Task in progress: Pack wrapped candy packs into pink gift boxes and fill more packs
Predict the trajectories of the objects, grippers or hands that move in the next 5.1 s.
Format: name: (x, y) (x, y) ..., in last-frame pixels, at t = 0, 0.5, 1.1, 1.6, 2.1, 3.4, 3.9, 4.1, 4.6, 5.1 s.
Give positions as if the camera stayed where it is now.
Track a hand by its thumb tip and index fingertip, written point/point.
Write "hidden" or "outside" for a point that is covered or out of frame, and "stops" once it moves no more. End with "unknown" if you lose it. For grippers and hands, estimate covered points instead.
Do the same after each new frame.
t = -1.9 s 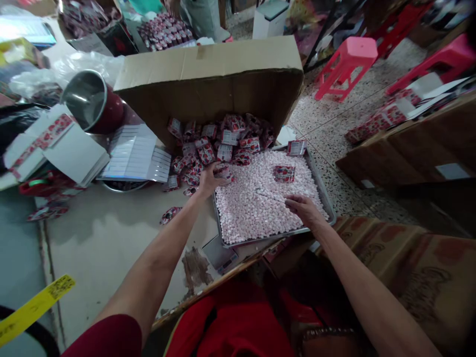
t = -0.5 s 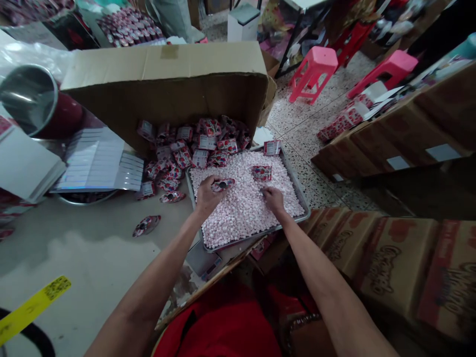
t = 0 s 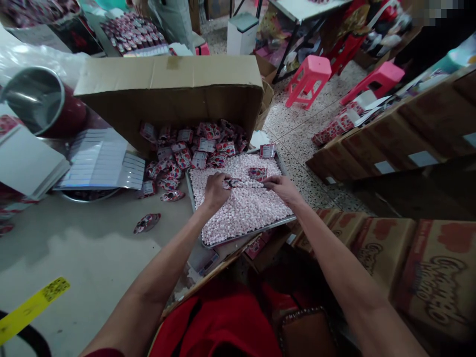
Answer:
narrow metal scoop: (253, 183) (232, 181) (259, 194) (243, 190) (243, 187) (263, 195) (259, 190) (260, 189) (275, 202) (257, 198)
red patterned candy pack: (232, 182) (216, 186) (175, 220) stops
red patterned candy pack: (168, 183) (168, 183) (168, 183) (163, 177) (216, 188) (225, 187) (236, 190) (240, 192) (232, 194) (222, 195)
left hand: (227, 188)/(231, 181) (221, 190)/(221, 184) (176, 212)/(171, 209) (171, 185)/(164, 179) (215, 179)/(215, 187) (230, 190)/(228, 182) (239, 196)/(240, 187) (241, 197)/(245, 189) (234, 201)/(232, 190) (227, 200)/(225, 191)
right hand: (262, 185)/(260, 185) (244, 173)/(240, 175) (258, 195)/(260, 196) (252, 194)/(255, 192) (251, 190)/(254, 188) (270, 194)/(270, 196) (273, 191)/(271, 191) (274, 188)/(269, 189) (283, 202)/(284, 205) (269, 200)/(269, 200)

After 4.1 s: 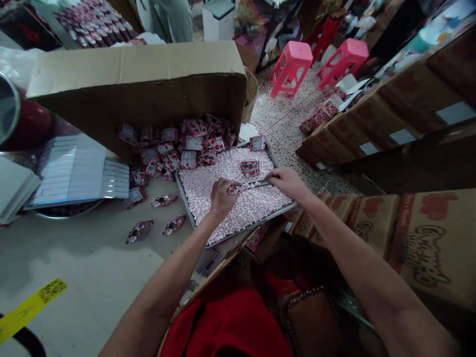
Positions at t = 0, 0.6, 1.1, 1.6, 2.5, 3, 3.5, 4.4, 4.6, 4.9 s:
narrow metal scoop: (254, 183) (269, 195) (251, 192) (237, 189) (244, 190) (236, 189) (236, 184) (247, 188) (248, 188) (237, 182)
red patterned candy pack: (234, 188) (225, 191) (215, 194) (213, 196) (114, 231) (113, 235) stops
red patterned candy pack: (135, 196) (135, 196) (135, 196) (135, 196) (135, 196) (175, 196) (216, 185) stops
left hand: (235, 194)/(238, 185) (228, 198)/(225, 188) (221, 199)/(218, 189) (217, 200)/(217, 191) (128, 204)/(119, 206) (168, 191)/(162, 187) (213, 173)/(217, 181) (218, 187)/(215, 179) stops
right hand: (267, 181)/(262, 182) (278, 193)/(278, 196) (263, 194)/(263, 193) (245, 188)/(245, 188) (241, 187)/(246, 190) (246, 191)/(247, 191) (245, 186)/(246, 186) (251, 189)/(250, 191) (253, 187)/(254, 190) (248, 181)/(248, 182)

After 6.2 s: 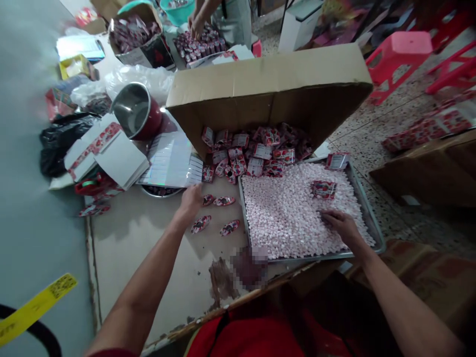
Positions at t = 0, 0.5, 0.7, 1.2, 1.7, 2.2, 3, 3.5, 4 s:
narrow metal scoop: (321, 213) (312, 211) (319, 209) (325, 200) (315, 199) (335, 216) (344, 205) (316, 217) (315, 214)
red patterned candy pack: (208, 174) (210, 174) (243, 191) (291, 195) (293, 197) (291, 197) (295, 203) (210, 188) (212, 193)
left hand: (202, 198)/(205, 188) (213, 180)/(210, 168) (238, 186)/(235, 176) (295, 204)/(288, 190) (296, 207)/(296, 195) (295, 205)/(293, 195) (293, 211)/(292, 200) (210, 189)/(205, 183) unknown
right hand: (320, 215)/(321, 214) (329, 219)/(326, 218) (336, 215)/(334, 213) (336, 204)/(337, 204) (335, 196)/(329, 197) (335, 214)/(334, 218) (370, 209)/(361, 209) (316, 218)/(316, 219) (333, 217)/(328, 215)

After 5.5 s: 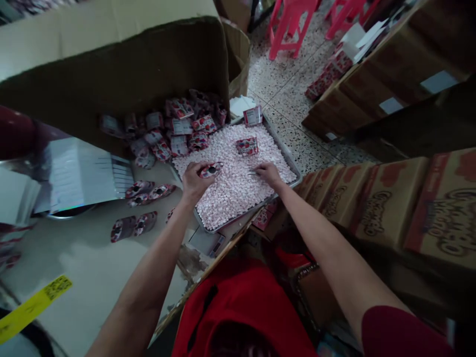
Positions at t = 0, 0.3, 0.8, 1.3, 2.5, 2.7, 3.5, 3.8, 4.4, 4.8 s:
narrow metal scoop: (254, 171) (245, 164) (231, 160) (269, 166) (238, 169) (233, 167) (222, 160) (266, 159) (239, 163) (227, 162)
red patterned candy pack: (210, 171) (216, 170) (217, 170) (206, 176) (155, 242) stops
red patterned candy pack: (144, 159) (144, 159) (144, 159) (144, 159) (143, 160) (159, 163) (210, 169) (221, 167) (210, 168) (213, 171)
left hand: (217, 175)/(212, 165) (218, 177)/(219, 165) (218, 177)/(219, 166) (211, 180)/(204, 171) (152, 163)/(140, 158) (166, 171)/(155, 164) (219, 174)/(212, 168) (219, 174)/(217, 165) (210, 175)/(208, 164) (216, 178)/(218, 167)
right hand: (253, 171)/(253, 173) (260, 164)/(260, 163) (236, 149)/(237, 151) (282, 167)/(281, 167) (244, 167)/(247, 168) (243, 165)/(247, 166) (235, 149)/(233, 152) (277, 154)/(274, 157) (253, 161)/(251, 161) (242, 153)/(236, 155)

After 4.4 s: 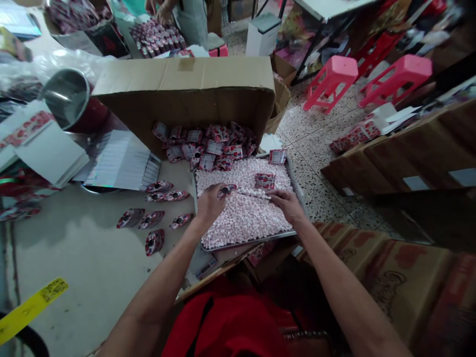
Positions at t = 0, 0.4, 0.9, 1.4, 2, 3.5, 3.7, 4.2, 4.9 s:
narrow metal scoop: (254, 193) (245, 190) (282, 203) (268, 203) (252, 196) (264, 201) (248, 197) (244, 191) (269, 209)
red patterned candy pack: (227, 189) (229, 193) (186, 175) (171, 184) stops
red patterned candy pack: hidden hidden hidden hidden (205, 179) hidden (220, 195) (225, 195) (119, 262)
left hand: (224, 195)/(226, 185) (229, 200)/(234, 191) (189, 185)/(188, 175) unknown
right hand: (268, 197)/(265, 195) (260, 186)/(254, 187) (292, 200)/(290, 203) (269, 200)/(270, 203) (264, 196)/(263, 195) (263, 200)/(262, 201) (265, 200)/(264, 199) (259, 186)/(254, 186) (273, 211)/(274, 211)

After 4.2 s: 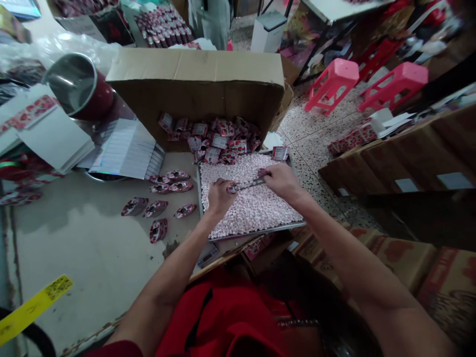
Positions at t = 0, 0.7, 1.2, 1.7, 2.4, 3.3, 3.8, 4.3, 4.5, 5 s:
narrow metal scoop: (250, 183) (271, 203) (256, 197) (246, 177) (272, 192) (244, 191) (281, 200) (254, 191) (245, 193) (244, 176)
red patterned candy pack: (231, 187) (126, 247) (130, 243) (134, 239) stops
red patterned candy pack: hidden hidden (200, 148) (226, 179) (225, 190) (230, 194) (147, 224) (118, 230) stops
red patterned candy pack: hidden hidden hidden hidden hidden hidden hidden (211, 157) (212, 157) (222, 178)
left hand: (233, 193)/(234, 185) (135, 243)/(124, 246) (203, 155)/(195, 145) (223, 185)/(229, 176) (230, 195)/(229, 186) (229, 201)/(232, 192) (153, 226)/(145, 219) unknown
right hand: (265, 179)/(259, 179) (275, 204)/(276, 205) (263, 196)/(264, 199) (258, 176)/(260, 178) (281, 191)/(278, 193) (252, 188)/(248, 188) (290, 200)/(290, 201) (253, 191)/(254, 194) (256, 193)/(257, 194) (256, 176)/(255, 177)

